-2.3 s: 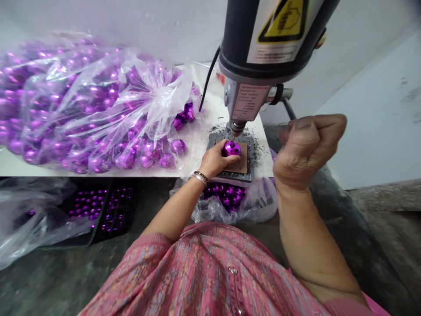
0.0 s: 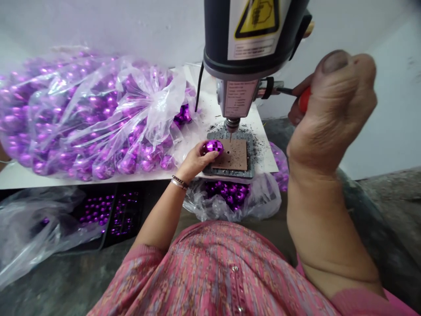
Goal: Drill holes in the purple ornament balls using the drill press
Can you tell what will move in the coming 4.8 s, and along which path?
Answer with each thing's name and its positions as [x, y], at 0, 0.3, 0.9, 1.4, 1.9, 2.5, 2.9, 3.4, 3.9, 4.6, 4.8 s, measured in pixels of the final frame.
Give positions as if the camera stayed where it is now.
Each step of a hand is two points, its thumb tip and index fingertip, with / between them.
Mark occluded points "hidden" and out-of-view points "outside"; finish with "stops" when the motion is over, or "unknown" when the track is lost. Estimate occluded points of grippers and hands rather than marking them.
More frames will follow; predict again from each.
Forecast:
drill press feed lever with red knob: [303, 99] [301, 101] [300, 102] [297, 106] [289, 111] [282, 123] [308, 90] [305, 96] [304, 98] [301, 104] [300, 104]
purple ornament ball: [214, 148] [224, 147] [230, 146] [231, 146] [230, 147] [229, 148] [226, 163] [230, 190] [231, 194] hidden hidden
purple ornament ball: [167, 162] [167, 162] [167, 162] [167, 162] [167, 162] [167, 162] [167, 162] [167, 162] [167, 162] [183, 153] [197, 142]
left hand: [218, 152]/[216, 143] [225, 153]/[222, 143] [229, 154]/[227, 141] [233, 156]/[230, 139] [233, 156]/[230, 142] [235, 156]/[231, 143] [232, 172]/[228, 151] [233, 197]/[236, 173] [233, 201]/[235, 175] [171, 160]/[161, 152] [171, 157]/[166, 148]
right hand: [342, 47]/[316, 90] [335, 54]/[315, 93] [328, 61]/[310, 94] [321, 72]/[304, 101] [298, 107]/[291, 119] [299, 117]/[283, 124] [368, 21]/[322, 80] [328, 51]/[321, 85] [343, 51]/[321, 86] [338, 60]/[315, 94] [340, 59]/[310, 94]

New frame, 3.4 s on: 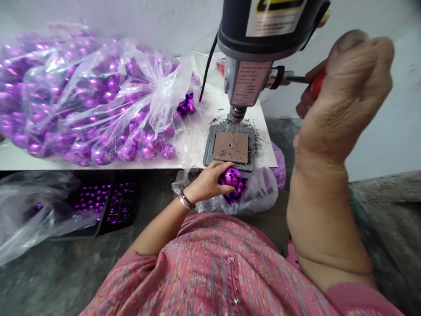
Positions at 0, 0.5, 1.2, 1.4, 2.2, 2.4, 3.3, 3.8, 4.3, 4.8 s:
drill press feed lever with red knob: [316, 84] [315, 85] [312, 92] [310, 91] [309, 94] [309, 94] [327, 40] [327, 40] [326, 39] [318, 95]
purple ornament ball: [168, 152] [168, 152] [184, 143] [199, 132] [196, 128] [205, 125] [222, 138] [226, 138] [231, 139] [232, 139]
left hand: [232, 188]/[236, 165] [231, 192]/[235, 167] [171, 149]/[162, 141] [172, 146]/[167, 137] [199, 132]/[194, 120] [206, 124]/[204, 116] [227, 142]/[224, 133] [232, 146]/[228, 134] [234, 148]/[233, 136] [234, 149]/[233, 135]
right hand: [346, 36]/[334, 72] [361, 35]/[333, 74] [356, 44]/[327, 81] [358, 43]/[322, 82] [355, 50]/[319, 88] [353, 50]/[316, 90] outside/[358, 8] unknown

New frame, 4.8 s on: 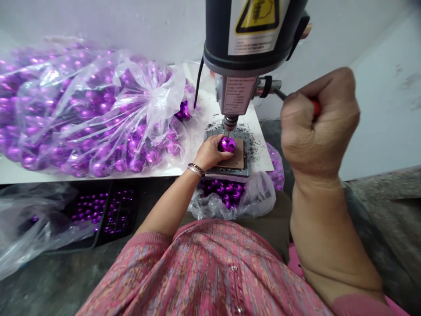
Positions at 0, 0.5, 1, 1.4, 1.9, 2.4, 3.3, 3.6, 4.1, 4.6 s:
drill press feed lever with red knob: [304, 105] [293, 119] [276, 120] [311, 69] [310, 73] [308, 76] [303, 84] stops
purple ornament ball: [228, 145] [228, 146] [228, 147] [226, 151] [228, 178] hidden hidden hidden hidden hidden
purple ornament ball: hidden hidden hidden hidden hidden hidden hidden [174, 152] [198, 149] [218, 145]
left hand: [230, 155]/[228, 140] [230, 154]/[228, 140] [231, 154]/[227, 139] [228, 161]/[227, 141] [230, 191]/[231, 166] [192, 160]/[186, 145] [177, 145]/[182, 134] [174, 158]/[171, 142] [200, 148]/[202, 142] [224, 150]/[217, 139]
right hand: [300, 93]/[300, 108] [289, 112]/[284, 118] [284, 124]/[277, 131] outside/[329, 48] [342, 12]/[335, 54] [345, 17]/[326, 61] [345, 30]/[331, 71] [342, 37]/[331, 73] [337, 37]/[327, 71] [330, 34]/[327, 70]

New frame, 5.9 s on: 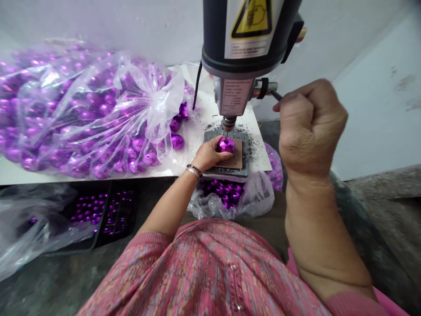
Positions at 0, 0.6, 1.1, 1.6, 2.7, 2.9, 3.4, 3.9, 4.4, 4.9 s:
drill press feed lever with red knob: [284, 104] [287, 119] [278, 115] [301, 78] [302, 79] [303, 80] [300, 84] [298, 85] [297, 86] [297, 88]
purple ornament ball: [177, 141] [177, 141] [177, 141] [177, 141] [175, 147] [181, 147] [205, 147] [219, 145] [225, 145] [227, 146]
left hand: [230, 155]/[227, 140] [231, 154]/[227, 140] [232, 154]/[228, 141] [231, 156]/[226, 140] [179, 150]/[173, 140] [187, 152]/[180, 138] [204, 145]/[206, 144] [223, 149]/[218, 141] [228, 152]/[222, 137] [231, 155]/[228, 142]
right hand: [292, 94]/[283, 113] [281, 111]/[274, 123] [280, 118]/[270, 124] [326, 25]/[296, 77] [337, 16]/[295, 69] [333, 23]/[299, 69] [334, 18]/[307, 78] [313, 39]/[306, 77] [321, 34]/[307, 76] [319, 39]/[304, 83]

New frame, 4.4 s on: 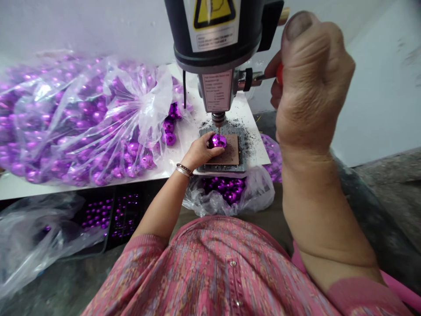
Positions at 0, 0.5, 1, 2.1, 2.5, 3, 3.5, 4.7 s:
drill press feed lever with red knob: [278, 75] [278, 78] [278, 100] [259, 112] [289, 47] [288, 43] [286, 56] [280, 68]
purple ornament ball: [218, 142] [220, 143] [219, 144] [217, 145] [216, 147] [218, 186] hidden hidden
purple ornament ball: [170, 139] [170, 139] [170, 139] [170, 139] [170, 139] [170, 139] hidden [212, 143]
left hand: [223, 149]/[217, 134] [226, 151]/[223, 138] [227, 152]/[222, 137] [227, 151]/[223, 140] [226, 155]/[221, 138] [230, 192]/[228, 161] unknown
right hand: [295, 15]/[287, 63] [293, 20]/[285, 71] [267, 89]/[271, 110] [262, 116]/[257, 123] outside/[277, 38] outside/[279, 30] outside/[275, 52] [297, 3]/[280, 63]

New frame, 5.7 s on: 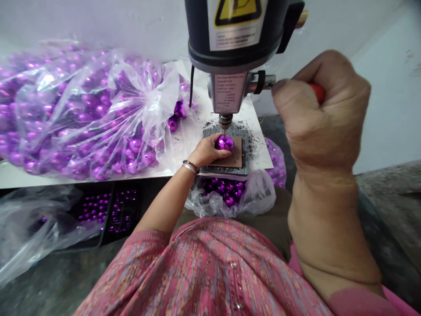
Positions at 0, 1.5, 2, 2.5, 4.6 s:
drill press feed lever with red knob: [304, 91] [307, 55] [303, 64] [304, 66] [303, 47]
purple ornament ball: [172, 125] [172, 125] [172, 125] [177, 125] [225, 144]
left hand: [230, 153]/[226, 136] [229, 159]/[225, 140] [197, 145]/[198, 135] [184, 127]/[180, 130] [228, 154]/[224, 135]
right hand: [283, 84]/[293, 100] outside/[297, 45] outside/[300, 53] outside/[299, 63] outside/[319, 34]

